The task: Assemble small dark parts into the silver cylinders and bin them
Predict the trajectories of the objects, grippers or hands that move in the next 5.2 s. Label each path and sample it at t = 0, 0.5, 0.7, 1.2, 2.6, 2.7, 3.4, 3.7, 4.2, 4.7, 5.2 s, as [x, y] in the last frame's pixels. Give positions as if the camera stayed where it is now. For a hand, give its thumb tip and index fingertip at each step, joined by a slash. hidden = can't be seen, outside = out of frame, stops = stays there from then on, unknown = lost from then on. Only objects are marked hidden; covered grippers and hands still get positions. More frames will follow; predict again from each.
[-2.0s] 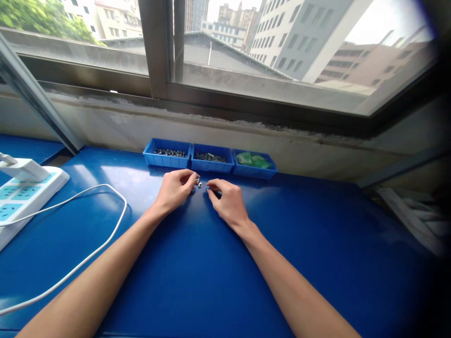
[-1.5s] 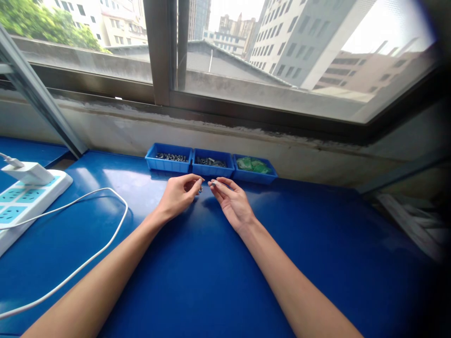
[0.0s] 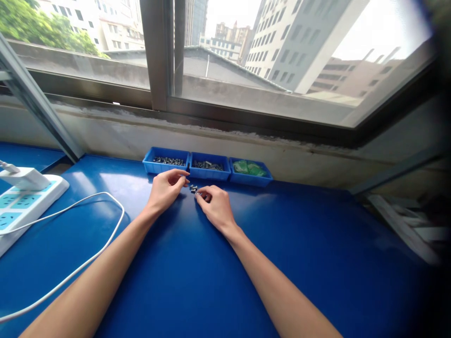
small metal part: [196, 194] [209, 183] [209, 183] [202, 189] hidden hidden hidden hidden hidden hidden hidden
small metal part: hidden hidden hidden hidden [198, 193] [201, 195] [206, 187] [202, 189] [166, 159] hidden hidden
small metal part: hidden hidden hidden hidden hidden hidden hidden hidden hidden [192, 192] [201, 188]
left hand: [187, 177]/[190, 175] [194, 187]/[200, 184] [196, 187]/[201, 180] [204, 190]/[203, 186] [189, 178]/[190, 180] [190, 179]/[191, 181] [205, 193]/[207, 187] [203, 190]/[204, 188] [168, 152]/[173, 160] [185, 171]/[188, 181] [187, 175]/[190, 184]
right hand: [197, 194]/[195, 193] [212, 185]/[211, 180] [211, 186]/[210, 181] [205, 188]/[205, 185] [203, 197]/[196, 193] [205, 197]/[198, 195] [209, 187]/[213, 181] [204, 189]/[207, 186] [204, 188]/[203, 190] [197, 197]/[189, 194] [204, 186]/[204, 182]

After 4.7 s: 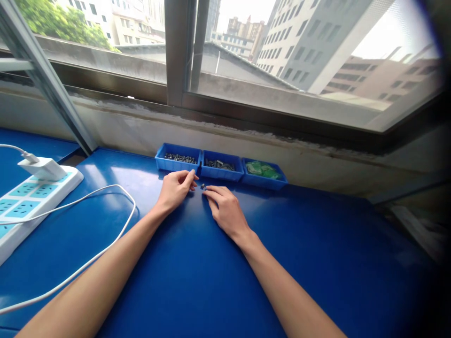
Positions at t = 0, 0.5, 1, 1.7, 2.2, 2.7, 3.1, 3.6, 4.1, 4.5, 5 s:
small metal part: [204, 192] [214, 188] [216, 186] [179, 156] hidden hidden hidden hidden hidden hidden hidden
small metal part: [203, 186] [203, 186] hidden hidden hidden hidden [207, 192] [229, 180] [227, 182] [212, 189] [211, 193]
left hand: [198, 170]/[199, 179] [200, 173]/[201, 183] [213, 191]/[219, 178] [185, 158]/[183, 153] [189, 164]/[190, 163] [201, 184]/[208, 179] [201, 186]/[207, 182] [199, 185]/[206, 181] [200, 185]/[206, 183] [208, 193]/[218, 185] [210, 193]/[213, 190]
right hand: [209, 196]/[199, 194] [218, 186]/[216, 182] [221, 185]/[223, 180] [204, 197]/[199, 184] [206, 195]/[203, 185] [206, 194]/[205, 183] [210, 193]/[202, 190] [231, 178]/[228, 179] [229, 177]/[224, 181] [214, 190]/[218, 190] [212, 190]/[210, 189]

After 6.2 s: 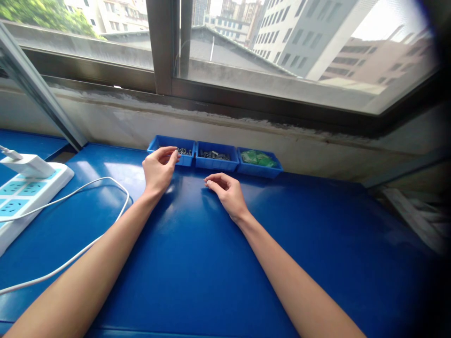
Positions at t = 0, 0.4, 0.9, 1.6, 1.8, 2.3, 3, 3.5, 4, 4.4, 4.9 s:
blue plastic bin: [217, 156] [217, 156] [217, 156] [217, 156] [217, 156] [217, 156] [217, 156] [217, 156] [217, 156] [219, 163] [219, 167]
bunch of silver cylinders: [214, 155] [214, 155] [214, 155] [214, 155] [214, 155] [214, 155] [214, 155] [214, 155] [214, 155] [214, 162] [214, 166]
left hand: [180, 152]/[179, 149] [208, 183]/[212, 181] [211, 189]/[212, 192] [209, 184]/[208, 186] [209, 185]/[210, 187] [208, 186]/[205, 185] [206, 188]/[203, 190] [206, 188]/[202, 190] [206, 188]/[202, 190] [210, 188]/[204, 188] [212, 187]/[206, 191]
right hand: [207, 181]/[206, 181] [217, 179]/[218, 174] [213, 183]/[214, 177] [213, 183]/[214, 178] [212, 183]/[213, 178] [212, 183]/[213, 179] [212, 184]/[212, 181] [215, 180]/[213, 178] [222, 177]/[217, 162] [221, 176]/[218, 167] [219, 179]/[217, 172]

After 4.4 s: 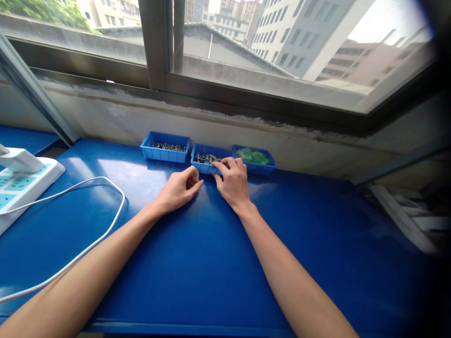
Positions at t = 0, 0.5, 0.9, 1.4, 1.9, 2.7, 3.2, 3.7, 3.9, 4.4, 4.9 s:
bunch of silver cylinders: [209, 159] [208, 162] [209, 163] [209, 163] [212, 166] [213, 167] [213, 168] [201, 162] [200, 163] hidden hidden
left hand: [203, 183]/[197, 184] [205, 182]/[199, 187] [205, 183]/[202, 186] [202, 185]/[210, 179] [200, 171]/[208, 167] [205, 182]/[210, 179] [216, 185]/[227, 181] [218, 186]/[224, 182] [220, 186]/[223, 182] [216, 184]/[226, 182] [220, 189]/[222, 185]
right hand: [215, 172]/[212, 163] [213, 175]/[210, 168] [211, 176]/[209, 172] [211, 174]/[208, 175] [220, 170]/[213, 165] [224, 163]/[221, 152] [232, 156]/[225, 154] [230, 164]/[223, 155] [228, 166]/[223, 157] stops

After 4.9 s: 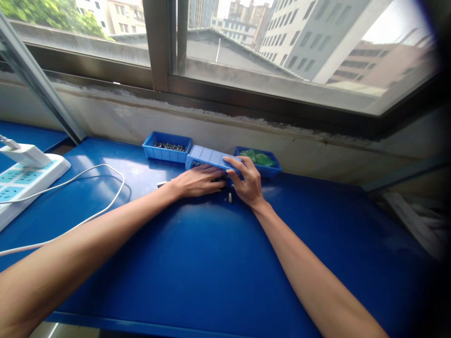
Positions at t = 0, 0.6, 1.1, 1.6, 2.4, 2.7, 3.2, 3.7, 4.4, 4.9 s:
blue plastic bin: [214, 162] [214, 160] [213, 160] [222, 156] [213, 152] [216, 154] [215, 146] stops
bunch of silver cylinders: hidden [222, 190] [220, 193] [214, 186] stops
left hand: [220, 190]/[222, 186] [219, 189]/[222, 184] [221, 192]/[223, 186] [208, 184]/[211, 177] [210, 188]/[217, 179] [220, 190]/[223, 182] [210, 179]/[208, 173] [207, 179]/[207, 175] [209, 184]/[214, 177] [208, 176]/[210, 158]
right hand: [229, 170]/[225, 158] [228, 172]/[225, 158] [230, 171]/[227, 157] [235, 159]/[232, 149] [230, 150]/[219, 145] [225, 145]/[219, 144] [224, 163]/[213, 157] [222, 163]/[216, 157] [224, 163]/[226, 150] [228, 165]/[233, 153]

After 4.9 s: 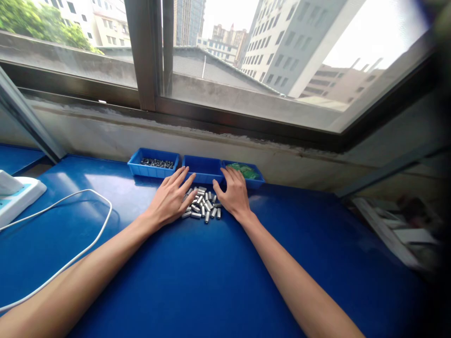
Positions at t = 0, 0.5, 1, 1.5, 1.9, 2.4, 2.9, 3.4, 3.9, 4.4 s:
blue plastic bin: [154, 163] [154, 163] [155, 164] [144, 175] [156, 169] [200, 183] [180, 174] [181, 179] [199, 179] [206, 182]
left hand: [196, 192]/[198, 174] [195, 191]/[195, 173] [159, 176]/[162, 163] [160, 186]/[159, 186] [168, 188]/[165, 194] [193, 194]/[193, 173] [198, 194]/[197, 172] [196, 204]/[193, 183] [202, 211]/[199, 175] [205, 208]/[198, 161]
right hand: [216, 181]/[220, 168] [222, 180]/[221, 167] [210, 181]/[205, 180] [178, 184]/[168, 169] [175, 197]/[175, 158] [207, 209]/[217, 172] [188, 209]/[202, 164] [193, 220]/[203, 178] [186, 217]/[196, 180] [184, 216]/[189, 189]

